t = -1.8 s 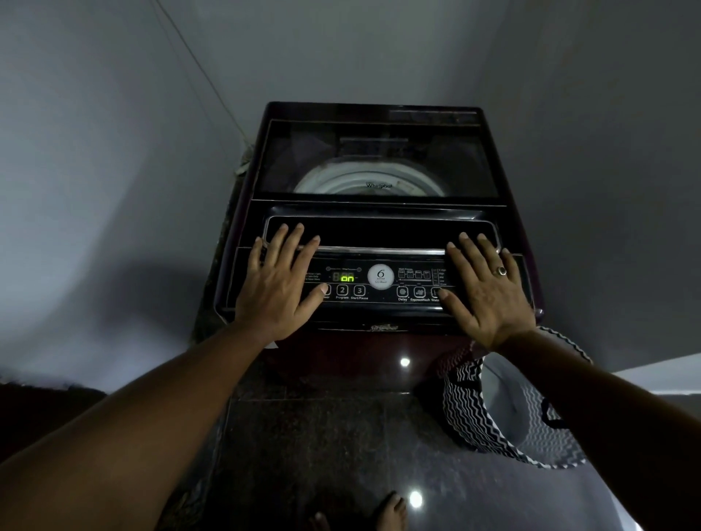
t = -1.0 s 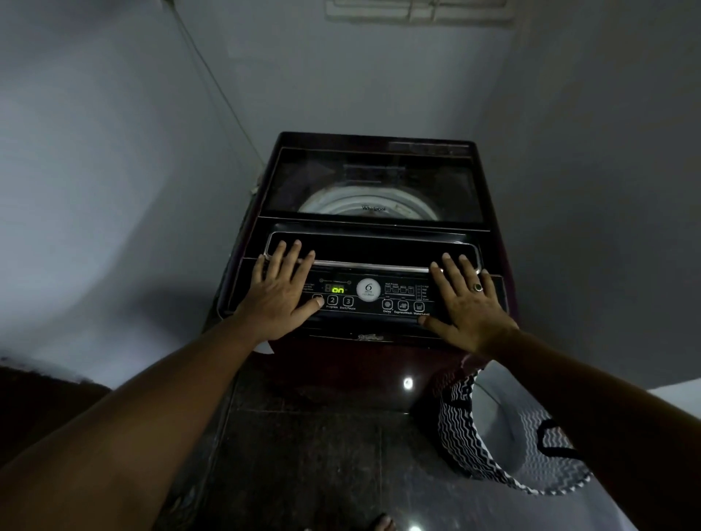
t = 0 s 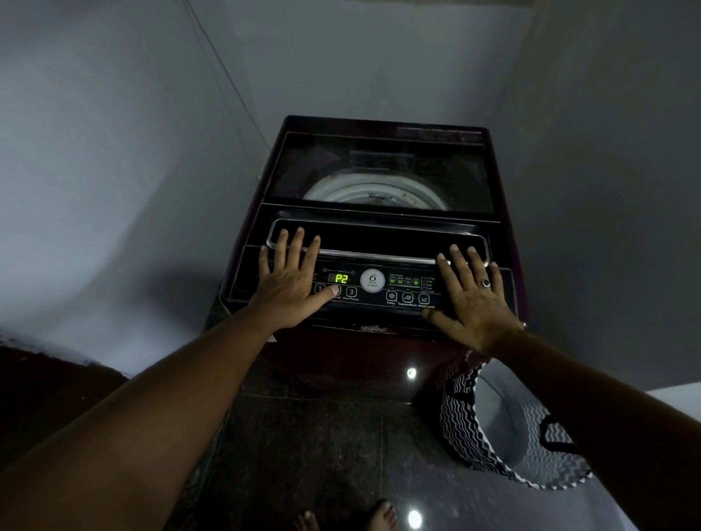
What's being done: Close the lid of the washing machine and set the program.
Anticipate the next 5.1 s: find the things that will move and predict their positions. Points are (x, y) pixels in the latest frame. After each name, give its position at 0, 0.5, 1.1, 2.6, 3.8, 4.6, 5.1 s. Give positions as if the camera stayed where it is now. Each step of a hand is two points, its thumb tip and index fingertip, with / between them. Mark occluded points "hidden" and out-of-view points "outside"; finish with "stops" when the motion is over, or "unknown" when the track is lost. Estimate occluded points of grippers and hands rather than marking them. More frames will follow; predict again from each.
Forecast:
left hand: (337, 287)/(315, 237) (337, 288)/(314, 238) (338, 287)/(314, 237) (356, 288)/(315, 237) (313, 346)/(292, 266) (305, 359)/(293, 269) (302, 358)/(293, 271)
right hand: (425, 309)/(444, 255) (425, 309)/(444, 256) (424, 310)/(443, 256) (424, 310)/(444, 255) (441, 338)/(463, 284) (429, 359)/(460, 288) (431, 358)/(460, 288)

